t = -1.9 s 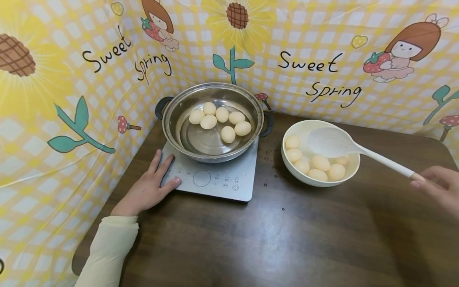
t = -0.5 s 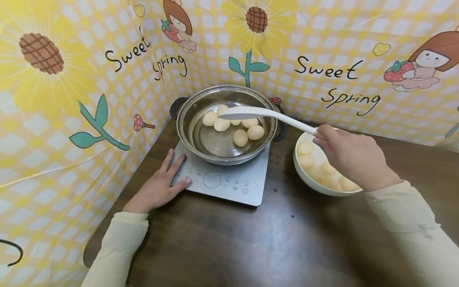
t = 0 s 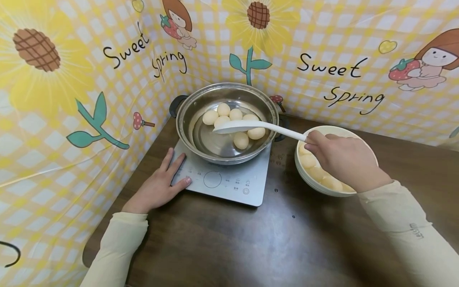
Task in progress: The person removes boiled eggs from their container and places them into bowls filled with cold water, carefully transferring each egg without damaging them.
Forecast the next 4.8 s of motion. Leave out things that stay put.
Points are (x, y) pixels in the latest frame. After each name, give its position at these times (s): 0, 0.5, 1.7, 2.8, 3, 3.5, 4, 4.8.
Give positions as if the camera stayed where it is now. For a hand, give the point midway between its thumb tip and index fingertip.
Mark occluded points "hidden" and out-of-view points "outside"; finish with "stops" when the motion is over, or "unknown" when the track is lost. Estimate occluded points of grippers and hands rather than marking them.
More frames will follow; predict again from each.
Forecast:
white slotted spoon: (264, 124) (264, 129) (263, 142) (261, 146) (268, 147) (298, 149) (346, 159) (372, 162)
pale boiled egg: (241, 140) (241, 151) (230, 151) (229, 134) (252, 134) (285, 138) (333, 147) (344, 150)
right hand: (301, 147) (303, 153) (306, 156) (304, 162) (312, 165) (347, 174) (390, 188) (406, 193)

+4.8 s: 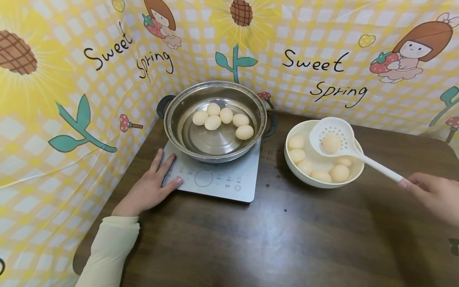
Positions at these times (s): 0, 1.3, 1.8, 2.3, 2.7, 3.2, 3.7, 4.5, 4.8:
white slotted spoon: (357, 154) (356, 126) (288, 111) (268, 120) (264, 127) (257, 135) (251, 137) (241, 138) (245, 140)
pale boiled egg: (245, 132) (245, 132) (245, 132) (245, 132) (239, 142) (229, 149) (217, 150) (211, 143) (230, 135)
right hand: (390, 182) (388, 168) (331, 143) (308, 138) (307, 143) (298, 151) (289, 147) (280, 150) (287, 153)

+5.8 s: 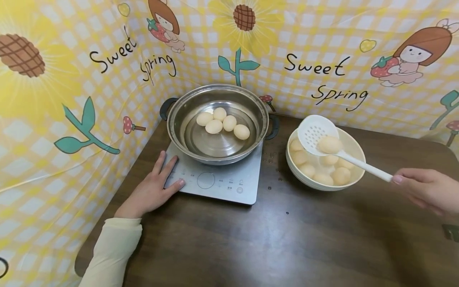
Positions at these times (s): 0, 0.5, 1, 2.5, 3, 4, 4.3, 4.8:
white slotted spoon: (341, 153) (355, 151) (360, 137) (265, 125) (264, 132) (247, 142) (243, 144) (243, 143)
pale boiled egg: (242, 132) (242, 132) (242, 132) (229, 138) (231, 149) (197, 153) (195, 153) (195, 149)
right hand: (381, 182) (383, 183) (390, 175) (302, 146) (301, 153) (285, 157) (280, 155) (279, 153)

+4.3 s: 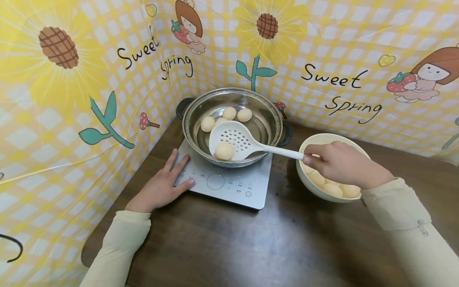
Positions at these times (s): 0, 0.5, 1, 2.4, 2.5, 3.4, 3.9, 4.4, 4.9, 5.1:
white slotted spoon: (259, 147) (259, 146) (260, 145) (373, 163) (372, 159) (383, 139) (339, 124) (286, 110) (281, 116) (281, 118)
pale boiled egg: (224, 151) (227, 148) (241, 129) (360, 155) (359, 153) hidden hidden hidden hidden hidden
pale boiled egg: (245, 115) (245, 115) (245, 115) (245, 115) (245, 115) (245, 115) (245, 115) (245, 115) (253, 122) (251, 129)
right hand: (295, 160) (295, 159) (301, 162) (407, 191) (409, 188) (416, 178) (372, 161) (314, 140) (304, 140) (304, 142)

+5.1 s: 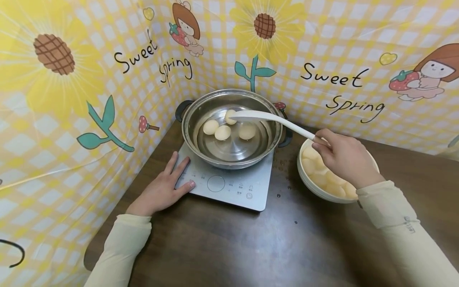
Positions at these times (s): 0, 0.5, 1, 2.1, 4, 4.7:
white slotted spoon: (280, 119) (275, 134) (275, 143) (258, 147) (364, 164) (373, 148)
pale boiled egg: (247, 132) (247, 146) (240, 158) (234, 148) (344, 155) hidden
right hand: (304, 143) (308, 156) (312, 164) (297, 164) (403, 196) (406, 186)

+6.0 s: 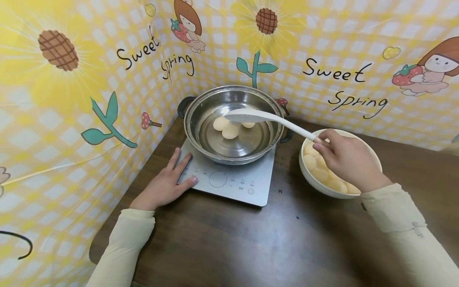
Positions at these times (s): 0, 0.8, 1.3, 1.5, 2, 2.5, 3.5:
white slotted spoon: (278, 119) (268, 130) (267, 142) (268, 143) (270, 144) (267, 143) (254, 142)
pale boiled egg: (230, 131) (230, 142) (230, 154) (233, 154) (236, 153) (234, 151) (228, 142)
right hand: (307, 144) (295, 148) (302, 160) (306, 162) (308, 164) (302, 162) (290, 161)

